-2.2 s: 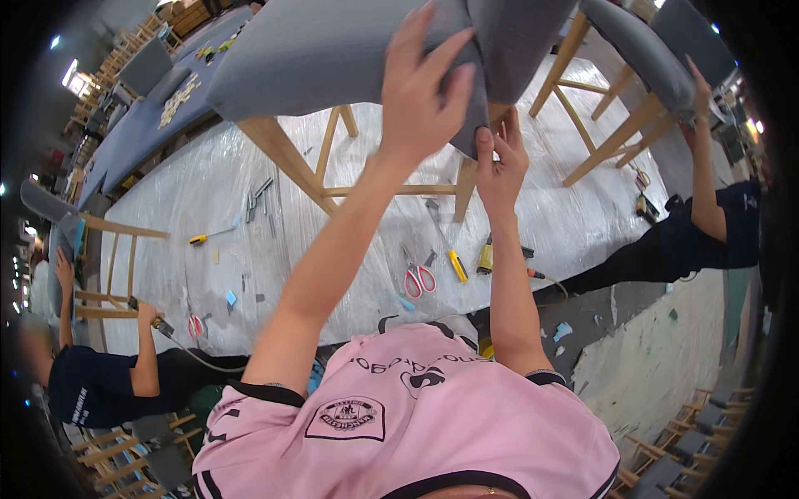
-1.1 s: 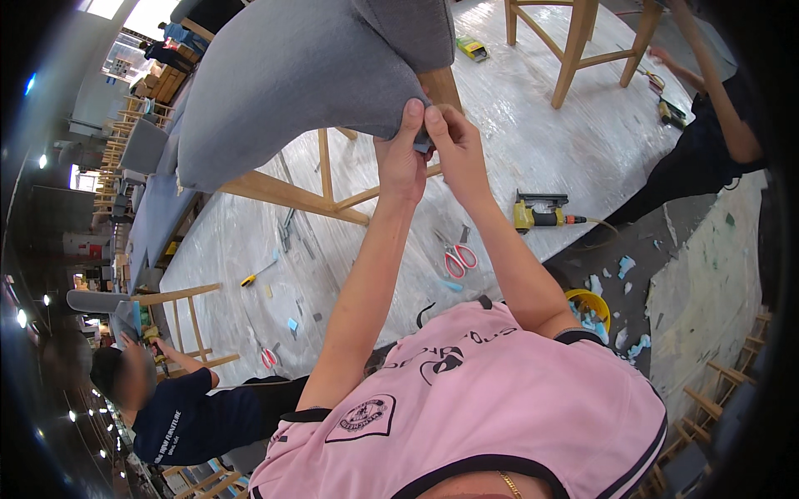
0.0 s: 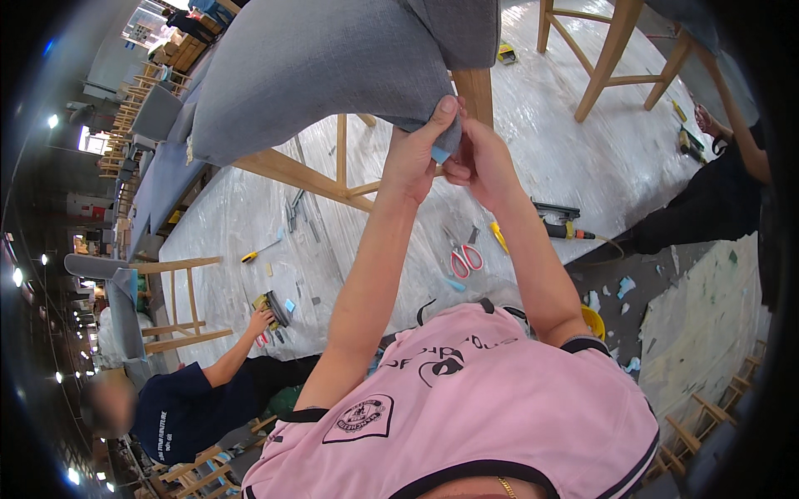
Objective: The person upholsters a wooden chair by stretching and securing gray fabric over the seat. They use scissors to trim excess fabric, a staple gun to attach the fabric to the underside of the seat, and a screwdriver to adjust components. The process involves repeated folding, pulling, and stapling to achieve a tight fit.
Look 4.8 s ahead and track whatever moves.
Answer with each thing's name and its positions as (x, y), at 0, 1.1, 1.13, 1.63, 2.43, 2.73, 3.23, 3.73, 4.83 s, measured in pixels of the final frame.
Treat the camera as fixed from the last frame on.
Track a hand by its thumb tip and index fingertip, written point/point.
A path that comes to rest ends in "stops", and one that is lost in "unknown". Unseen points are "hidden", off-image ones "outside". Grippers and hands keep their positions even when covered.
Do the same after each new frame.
gray fabric seat cover: (331, 72) (331, 69) (333, 68) (377, 91) (336, 66) (393, 84) (328, 49) (319, 57) (341, 78)
left hand: (451, 100)/(447, 99) (356, 113)/(400, 84) (361, 111)/(401, 86) (439, 51)/outside (396, 24)/outside (428, 26)/outside (428, 112)/(444, 93) (464, 110)/(461, 105) (366, 100)/(419, 73)
right hand: (461, 112)/(448, 133) (451, 124)/(464, 150) (450, 123)/(464, 150) (449, 110)/(457, 121) (519, 105)/(508, 107) (521, 121)/(507, 134) (487, 109)/(502, 140) (477, 104)/(471, 129) (455, 131)/(468, 161)

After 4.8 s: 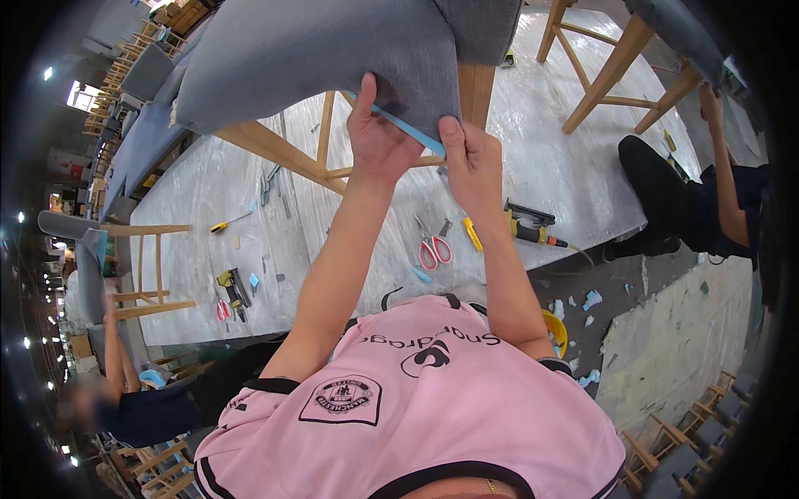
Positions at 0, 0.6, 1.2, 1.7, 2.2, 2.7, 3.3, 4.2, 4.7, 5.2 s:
gray fabric seat cover: (337, 52) (335, 59) (389, 87) (339, 53) (432, 96) (440, 97) (444, 86) outside outside outside
left hand: (358, 76)/(416, 59) (394, 98)/(411, 83) (474, 60)/outside unknown
right hand: (442, 119)/(451, 152) (450, 117)/(460, 143) (449, 109)/(458, 125) (458, 103)/(463, 110) (460, 110)/(448, 112) (462, 100)/(448, 110) (466, 83)/(451, 89) (447, 13)/(456, 10) outside (443, 109)/(433, 106)

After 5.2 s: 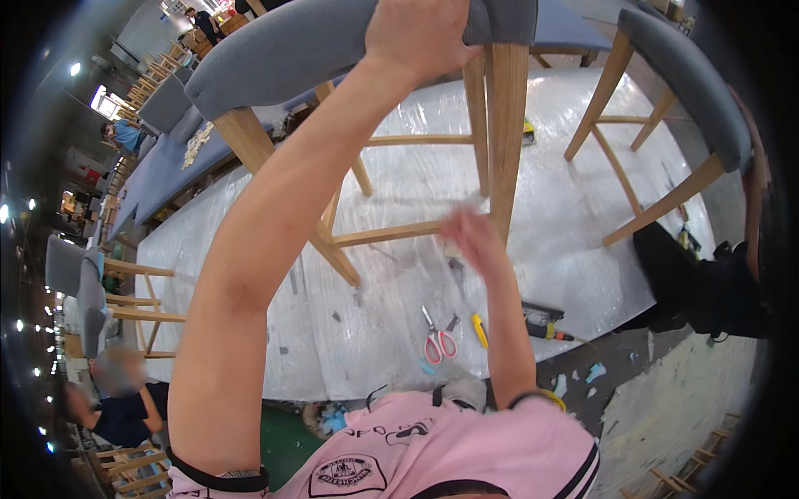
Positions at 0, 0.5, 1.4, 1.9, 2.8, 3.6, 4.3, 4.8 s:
gray fabric seat cover: (325, 44) (319, 30) (323, 44) (322, 47) (322, 44) (398, 73) (281, 51) (284, 61)
yellow and black pneumatic staple gun: (541, 323) (531, 322) (570, 252) (493, 164) (485, 159) (552, 295) (528, 323) (528, 323)
long yellow-handled screwdriver: (477, 318) (477, 318) (477, 318) (477, 318) (477, 318) (477, 318) (476, 319) (473, 337)
left hand: (476, 32)/outside (478, 36)/outside (478, 47)/outside (463, 36)/outside (456, 37)/outside (418, 118)/(414, 16) (430, 75)/(485, 15) (446, 61)/(448, 50)
right hand: (462, 219)/(451, 212) (534, 318)/(528, 325) (558, 243)/(582, 233) (448, 141)/(463, 130) (450, 136)/(471, 110) (542, 288)/(552, 279) (469, 323)/(476, 316) (473, 325)/(462, 333)

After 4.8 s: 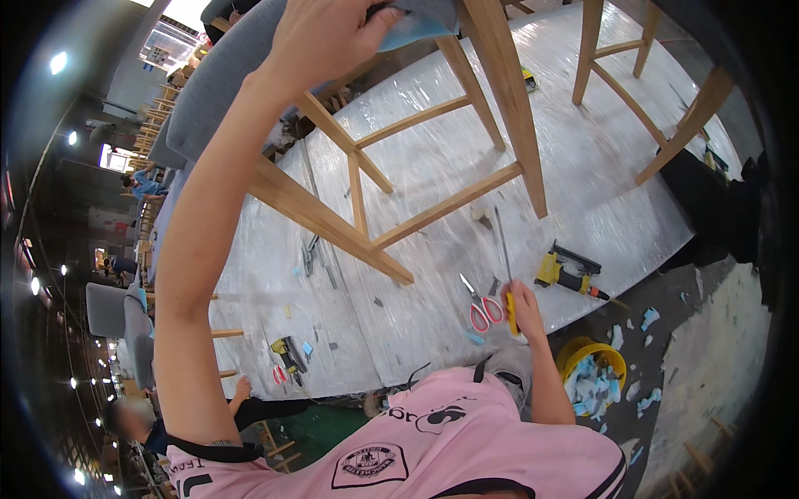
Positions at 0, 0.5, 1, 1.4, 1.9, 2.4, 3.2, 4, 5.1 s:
gray fabric seat cover: (243, 62) (258, 62) (272, 42) (342, 61) (347, 66) (361, 99) (358, 98) (353, 80) (350, 56)
long yellow-handled screwdriver: (511, 293) (426, 163) (382, 147) (357, 129) (395, 143) (434, 160) (433, 146) (376, 167) (475, 118)
left hand: (389, 15)/(388, 5) (405, 26)/(401, 17) (425, 49)/(419, 26) (392, 28)/outside (391, 41)/outside (403, 74)/outside (394, 71)/outside (392, 58)/outside (380, 28)/outside
right hand: (511, 282)/(503, 293) (426, 145)/(408, 167) (391, 128)/(368, 151) (376, 120)/(344, 142) (413, 143)/(385, 174) (439, 154)/(409, 189) (438, 157)/(410, 194) (393, 170)/(362, 201) (471, 102)/(470, 101)

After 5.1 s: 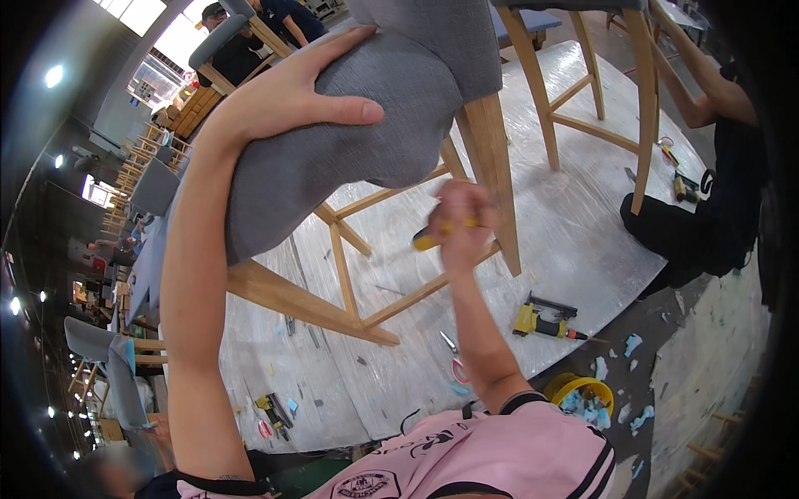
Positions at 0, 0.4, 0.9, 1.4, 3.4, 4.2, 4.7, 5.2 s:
gray fabric seat cover: (337, 150) (334, 171) (330, 158) (325, 157) hidden (259, 157) (241, 167) (244, 168)
long yellow-handled screwdriver: (456, 227) (443, 215) (427, 192) (439, 169) (401, 303) (458, 212) (422, 177) (433, 262)
left hand: (367, 128)/(357, 33) (378, 147)/(368, 40) (373, 137)/(366, 39) (380, 123)/(373, 43) unknown
right hand: (448, 189)/(447, 186) (400, 197)/(439, 168) (396, 175)/(413, 171) (401, 154)/(410, 167) (373, 283)/(371, 281) (440, 165)/(433, 157) (408, 130)/(422, 120) (434, 213)/(414, 213)

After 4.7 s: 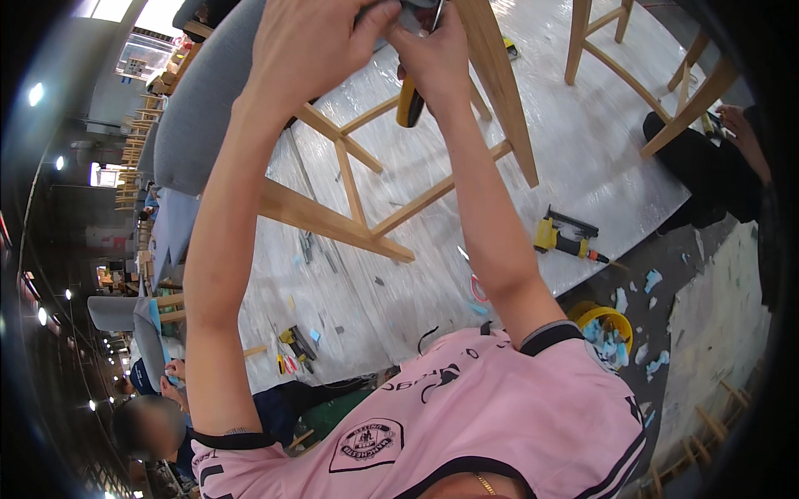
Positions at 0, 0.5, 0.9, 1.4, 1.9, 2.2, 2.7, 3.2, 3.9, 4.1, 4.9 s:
gray fabric seat cover: (218, 81) (220, 79) (234, 49) outside (316, 37) (315, 42) (318, 54) (299, 56) (300, 42) (296, 11) outside
long yellow-handled screwdriver: (417, 69) (439, 160) (389, 135) (344, 117) (340, 139) (317, 118) (358, 148) outside (578, 168) (602, 242) (450, 46)
left hand: (379, 7)/outside outside (386, 14)/(377, 5) (337, 19)/outside (335, 13)/outside (337, 16)/outside (346, 25)/outside (349, 15)/outside outside outside outside
right hand: (395, 22)/(411, 12) (435, 107)/(415, 111) (395, 91)/(367, 101) (367, 63)/(335, 72) (357, 96)/(329, 107) (349, 72)/(318, 82) (369, 118)/(349, 125) (682, 47)/outside (585, 139)/(573, 149) (591, 223)/(587, 220) (464, 64)/(452, 36)

